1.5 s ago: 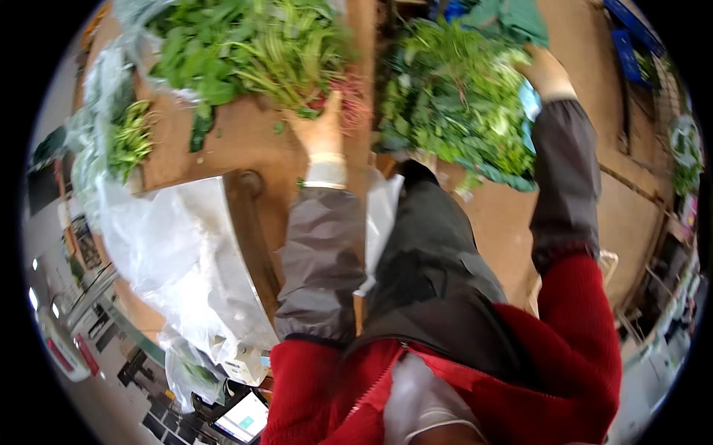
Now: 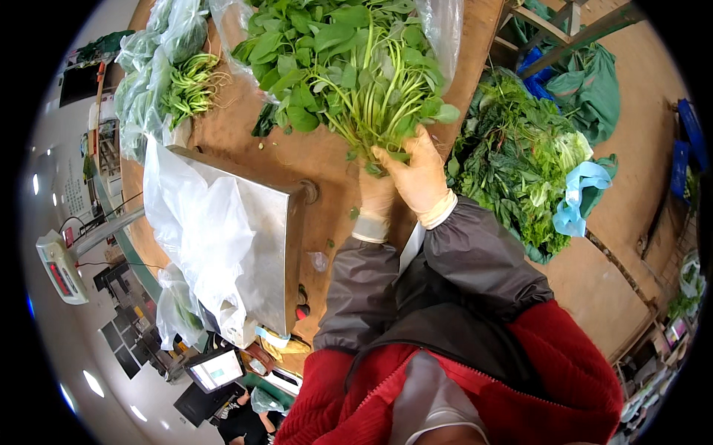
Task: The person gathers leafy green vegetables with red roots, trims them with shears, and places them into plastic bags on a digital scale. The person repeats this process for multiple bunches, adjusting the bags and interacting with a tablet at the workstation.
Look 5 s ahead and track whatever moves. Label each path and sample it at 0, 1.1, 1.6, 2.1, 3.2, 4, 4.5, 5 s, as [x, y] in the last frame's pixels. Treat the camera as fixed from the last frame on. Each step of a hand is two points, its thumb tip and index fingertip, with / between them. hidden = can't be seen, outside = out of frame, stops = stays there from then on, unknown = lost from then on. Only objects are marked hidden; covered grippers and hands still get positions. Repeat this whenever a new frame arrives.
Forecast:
left hand: [405, 157]/[384, 135] [379, 121]/[356, 100] [376, 121]/[357, 99] [375, 125]/[358, 98] [383, 124]/[359, 104] [386, 132]/[354, 108] [400, 136]/[376, 114] [405, 147]/[362, 113]
right hand: [374, 152]/[390, 136] [408, 159]/[408, 147] [441, 176]/[439, 165] [427, 161]/[427, 122] [381, 125]/[392, 94] [586, 149]/[574, 128] [401, 136]/[408, 116] [520, 89]/[510, 77]

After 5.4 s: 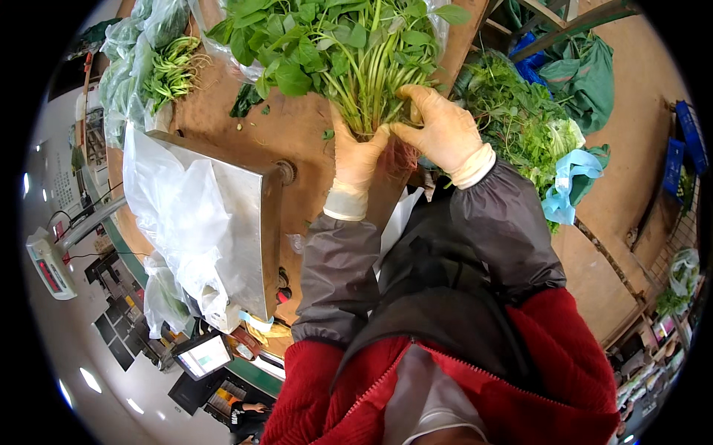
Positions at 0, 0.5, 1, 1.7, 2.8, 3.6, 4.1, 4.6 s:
bunch of leafy greens with red roots: [362, 65] [364, 64] [360, 60] [366, 64] [369, 55] [370, 52] [369, 51] [382, 51]
left hand: [386, 128]/[343, 91] [396, 135]/[342, 93] [379, 122]/[341, 95] [381, 122]/[340, 96] [401, 113]/[358, 84] [396, 120]/[348, 90] [398, 110]/[365, 84] [410, 113]/[369, 85]
right hand: [398, 125]/[403, 100] [405, 117]/[413, 118] [380, 113]/[393, 104] [454, 79]/[451, 77] [397, 117]/[394, 81] [408, 69]/[410, 62] [383, 109]/[382, 82] [393, 94]/[399, 87]

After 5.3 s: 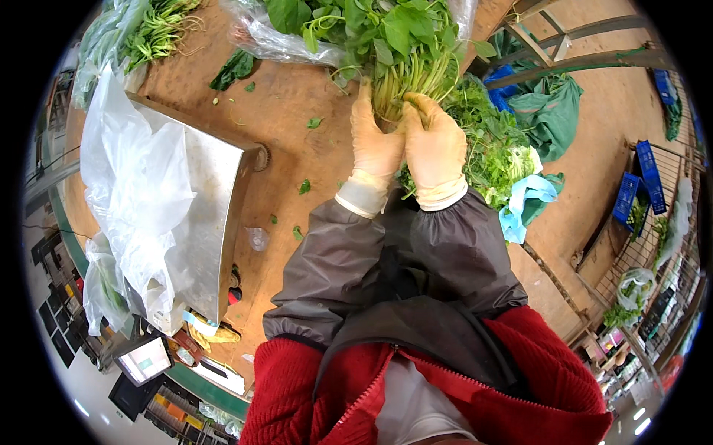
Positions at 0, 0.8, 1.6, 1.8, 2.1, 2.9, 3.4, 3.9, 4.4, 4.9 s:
bunch of leafy greens with red roots: [407, 53] [408, 52] [419, 24] [421, 4] [473, 8] hidden [329, 50] [332, 56] [339, 58] [343, 66]
left hand: [416, 117]/[370, 84] [415, 125]/[366, 82] [431, 131]/[395, 95] [435, 159]/[391, 101] [507, 230]/[489, 147] [513, 197]/[522, 164] [397, 149]/[412, 144] [424, 162]/[425, 147] [427, 168]/[426, 156] [430, 165]/[426, 152]
right hand: [405, 110]/[411, 101] [436, 121]/[436, 103] [441, 99]/[462, 50] [471, 89]/[519, 36] [538, 139]/[505, 110] [680, 321]/[689, 288] [442, 115]/[446, 103] [432, 76]/[428, 58] [447, 72]/[446, 57] [434, 87]/[427, 69]

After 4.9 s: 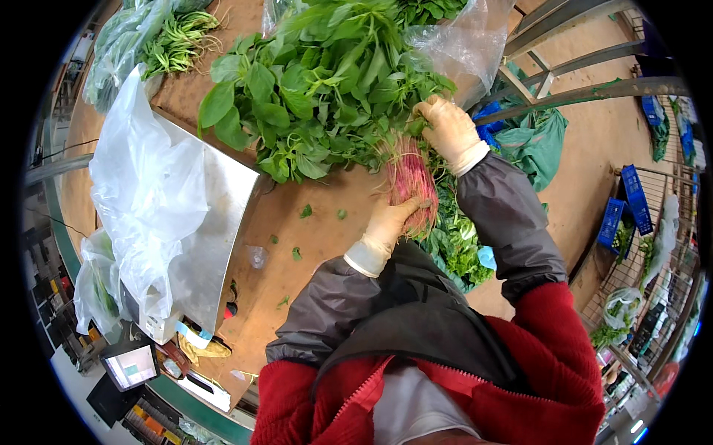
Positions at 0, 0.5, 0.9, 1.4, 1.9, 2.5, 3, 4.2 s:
bunch of leafy greens with red roots: [348, 106] [349, 109] [353, 106] [356, 104] [368, 90] [393, 86] [392, 82] outside
left hand: [419, 197]/[416, 186] [427, 198]/[415, 182] [431, 189]/[415, 174] [439, 189]/[422, 176] [439, 192]/[418, 167] [440, 195]/[410, 188] [438, 195]/[409, 186] unknown
right hand: [425, 128]/[420, 112] [524, 181]/[528, 159] [410, 148]/[407, 146] [407, 177]/[393, 153] [396, 156]/[398, 146] [449, 73]/[446, 78] [396, 161]/[402, 147] unknown

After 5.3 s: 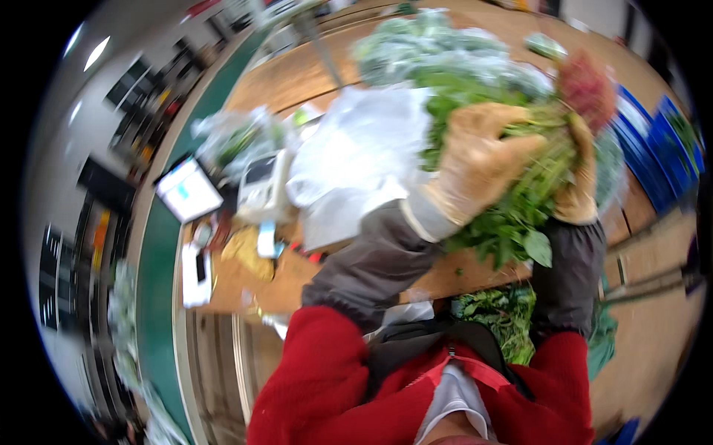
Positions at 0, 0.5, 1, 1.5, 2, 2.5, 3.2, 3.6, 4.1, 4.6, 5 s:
bunch of leafy greens with red roots: [518, 161] [485, 262] [383, 275] [417, 237] [434, 253] [406, 228] [387, 161] [330, 140] [341, 143] stops
bunch of leafy greens with red roots: hidden hidden [524, 145] [524, 145] [524, 145] [524, 145] [524, 145] [524, 145] [524, 145] [524, 145] [535, 157]
thin white plastic bag: [362, 150] [362, 150] [382, 142] [406, 111] [432, 99] [415, 113] [374, 152] [329, 135] [337, 140] stops
large clear plastic bag of greens: [596, 178] [596, 178] [596, 178] [596, 178] [596, 178] [596, 178] [596, 178] [596, 178] [542, 165] [563, 144] [558, 141]
left hand: [520, 166]/[540, 138] [457, 231]/[476, 177] [330, 145]/[329, 128] [357, 150]/[331, 136] [431, 108]/[399, 73] [360, 112]/[369, 88] [318, 281]/[325, 269] [269, 191]/[263, 182] [524, 202]/[534, 188] [445, 123]/[449, 112] [479, 158]/[488, 151]
right hand: [577, 124]/[556, 108] [533, 235]/[524, 212] [378, 261]/[372, 264] [420, 191]/[409, 189] [449, 229]/[440, 227] [418, 189]/[406, 191] [348, 149]/[345, 148] [366, 173]/[362, 173] [586, 153]/[600, 145] [532, 167]/[530, 158] [495, 150]/[492, 157]

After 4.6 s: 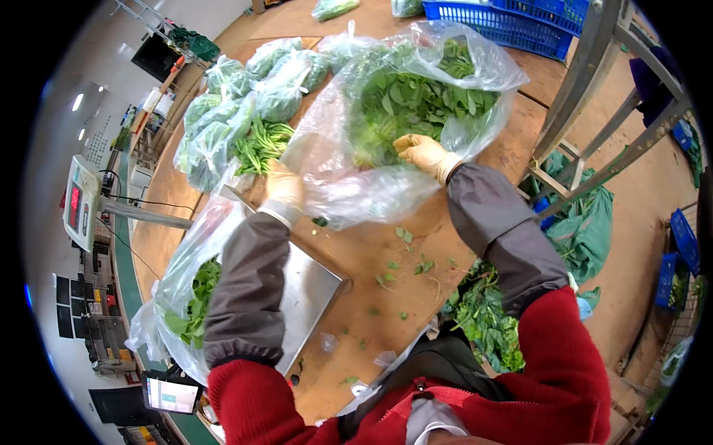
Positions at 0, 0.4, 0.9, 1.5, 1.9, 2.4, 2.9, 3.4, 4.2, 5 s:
bunch of leafy greens with red roots: [390, 122] [400, 132] [411, 109] [439, 187] [459, 192] [442, 135] [406, 194] [411, 190] [410, 188] [364, 221]
large clear plastic bag of greens: [401, 122] [420, 120] [410, 115] [425, 146] stops
left hand: [289, 185]/[285, 170] [344, 189]/[349, 173] [336, 194]/[337, 192] [433, 227]/[463, 229] [507, 269]/[474, 221] [369, 212]/[360, 199] [417, 235]/[416, 229] [431, 227]/[422, 223] [448, 234]/[430, 233] [304, 398]/[307, 393]
right hand: [400, 154]/[392, 144] [357, 162]/[360, 168] [453, 131]/[430, 138] [480, 240]/[454, 255] [495, 306]/[507, 251] [482, 287]/[480, 230] [436, 253]/[435, 239] [437, 243]/[439, 241] [453, 287]/[451, 275] [345, 388]/[345, 384]

